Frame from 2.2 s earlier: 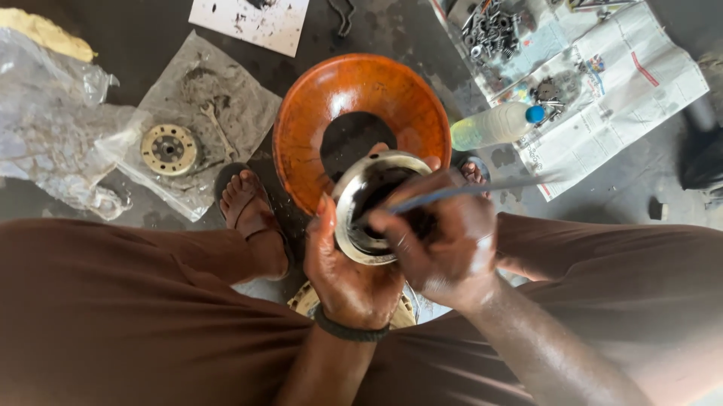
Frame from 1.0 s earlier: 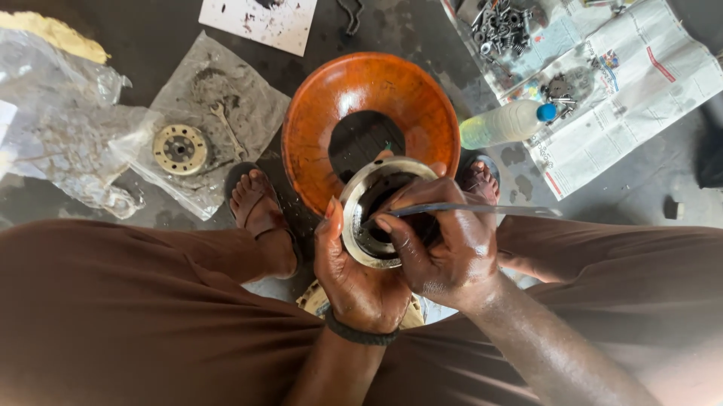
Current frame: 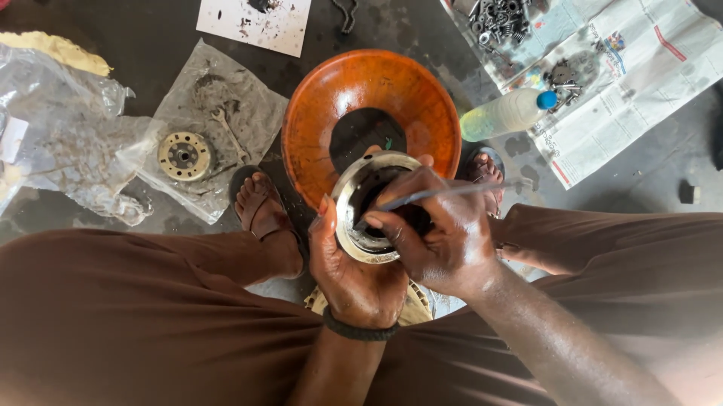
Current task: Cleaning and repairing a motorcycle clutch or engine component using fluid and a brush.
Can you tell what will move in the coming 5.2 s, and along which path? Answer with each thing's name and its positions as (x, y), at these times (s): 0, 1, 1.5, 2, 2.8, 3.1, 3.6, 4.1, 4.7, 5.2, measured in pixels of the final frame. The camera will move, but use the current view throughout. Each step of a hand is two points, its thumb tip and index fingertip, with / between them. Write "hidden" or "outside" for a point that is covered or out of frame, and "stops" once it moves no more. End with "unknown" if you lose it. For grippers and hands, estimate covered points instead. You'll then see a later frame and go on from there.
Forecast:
round silver metal clutch housing: (384, 208) (383, 202) (384, 204) (389, 205) (398, 204) (400, 201) (402, 202) (403, 207) (399, 202) (396, 214)
thin hacksaw blade scraper: (450, 189) (455, 160) (455, 157) (468, 154) (468, 161) (468, 155) (486, 154) (464, 189) (502, 131) (552, 198)
left hand: (321, 201)/(374, 155) (320, 202)/(368, 172) (323, 200)/(370, 173) (325, 199)/(372, 172) (331, 202)/(385, 174) (340, 196)/(391, 164) (344, 196)/(394, 166) (341, 193)/(398, 160) (337, 197)/(391, 188) (318, 221)/(380, 156)
right hand: (373, 215)/(393, 200) (383, 196)/(398, 180) (382, 202)/(394, 188) (383, 207)/(394, 193) (375, 221)/(391, 212) (388, 210)/(396, 202) (390, 208)/(401, 201) (384, 217)/(394, 209) (413, 178)/(423, 166) (424, 225)/(446, 204)

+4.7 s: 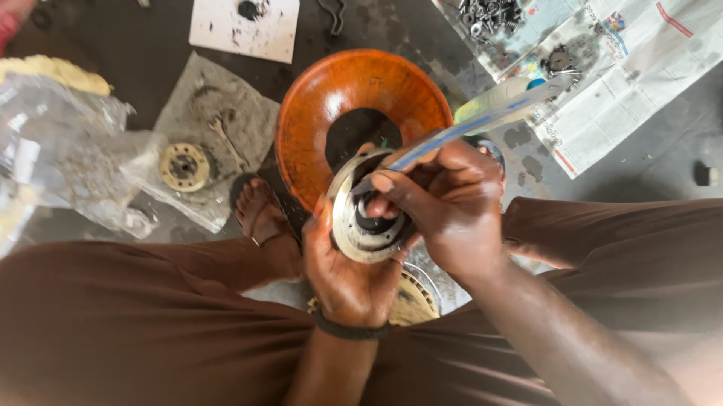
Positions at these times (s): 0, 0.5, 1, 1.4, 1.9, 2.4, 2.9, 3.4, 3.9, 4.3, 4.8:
round silver metal clutch housing: (374, 206) (367, 219) (366, 214) (363, 213) (366, 212) (369, 211) (369, 211) (369, 210) (367, 210) (386, 214) (382, 202)
thin hacksaw blade scraper: (463, 129) (505, 194) (461, 211) (462, 223) (458, 220) (457, 199) (454, 195) (446, 208) (445, 196) (444, 185) (491, 212)
left hand: (312, 206)/(365, 193) (288, 232)/(349, 163) (287, 225)/(350, 151) (286, 225)/(349, 151) (289, 221)/(352, 150) (301, 222)/(355, 153) (301, 219)/(355, 152) (300, 220)/(359, 151) (302, 222)/(362, 160) (326, 219)/(365, 185) (323, 205)/(378, 162)
right hand: (380, 182)/(389, 169) (384, 229)/(401, 207) (363, 246)/(378, 230) (363, 247)/(384, 229) (363, 243)/(381, 229) (366, 235)/(387, 220) (370, 233)/(382, 220) (361, 234)/(383, 222) (380, 228)/(391, 227) (389, 217)/(396, 215) (400, 214)/(411, 188)

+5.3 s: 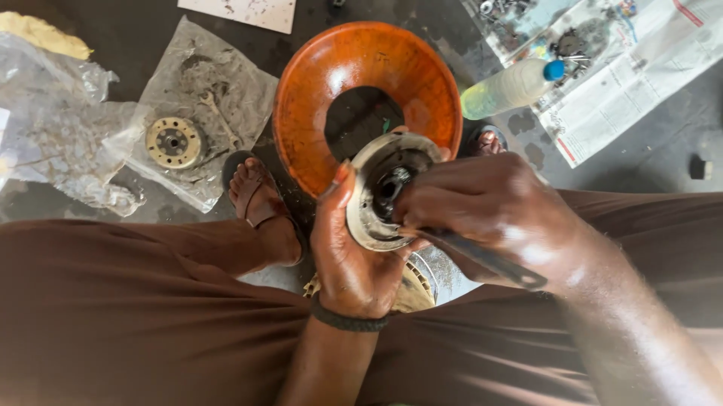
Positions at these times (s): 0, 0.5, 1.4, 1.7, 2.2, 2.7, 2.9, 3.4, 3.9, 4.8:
round silver metal clutch housing: (394, 192) (378, 190) (381, 195) (363, 187) (375, 190) (376, 195) (376, 197) (367, 198) (353, 200) (352, 201)
thin hacksaw blade scraper: (472, 250) (544, 152) (463, 188) (538, 178) (433, 249) (416, 265) (413, 263) (409, 269) (406, 263) (399, 281)
left hand: (338, 174)/(393, 144) (316, 176)/(386, 133) (314, 181)/(372, 143) (296, 183)/(356, 136) (310, 184)/(365, 144) (303, 194)/(372, 137) (304, 194)/(373, 140) (296, 208)/(371, 135) (288, 216)/(357, 136) (273, 220)/(356, 133)
right hand: (418, 226)/(419, 219) (441, 178)/(451, 156) (425, 223)/(425, 214) (436, 194)/(435, 192) (403, 186)/(425, 208) (390, 209)/(423, 236) (383, 209)/(424, 233) (379, 208)/(418, 233) (380, 185)/(411, 215) (363, 212)/(401, 230)

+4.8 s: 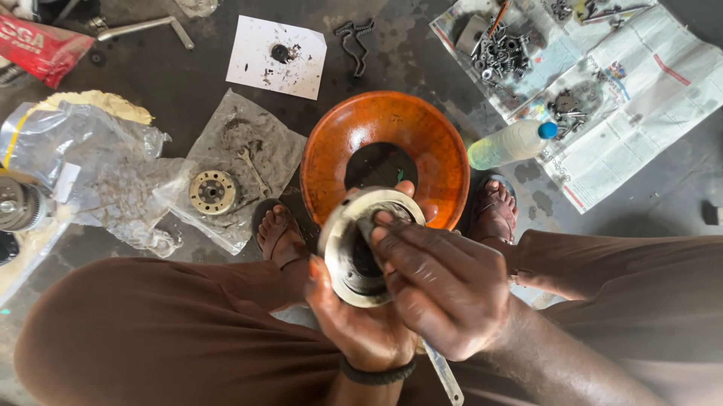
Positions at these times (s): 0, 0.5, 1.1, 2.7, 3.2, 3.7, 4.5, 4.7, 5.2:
round silver metal clutch housing: (371, 247) (370, 248) (368, 240) (282, 177) (343, 209) (394, 236) (291, 252) (298, 254) (316, 254)
thin hacksaw blade scraper: (411, 314) (413, 318) (582, 233) (380, 171) hidden hidden hidden hidden hidden
left hand: (308, 263)/(373, 191) (298, 267)/(367, 192) (295, 253)/(346, 185) (217, 216)/(225, 172) unknown
right hand: (380, 256)/(412, 270) (383, 282)/(421, 287) (493, 210)/(506, 208) (329, 158)/(319, 95) (508, 202)/(509, 173) (436, 201)/(422, 187) (346, 308)/(302, 294) (342, 307)/(307, 294) (355, 302)/(323, 282)

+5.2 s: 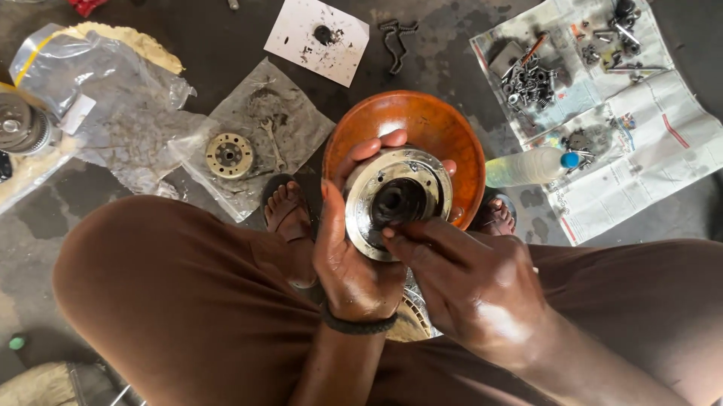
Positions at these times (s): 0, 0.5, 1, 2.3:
round silver metal clutch housing: (398, 204) (405, 207) (411, 214) (415, 224)
left hand: (319, 186)/(379, 154) (336, 189)/(388, 160) (344, 197)/(396, 165) (357, 199)/(407, 173)
right hand: (415, 262)/(392, 235) (426, 268)/(400, 245) (424, 285)/(403, 255) (426, 274)/(400, 248)

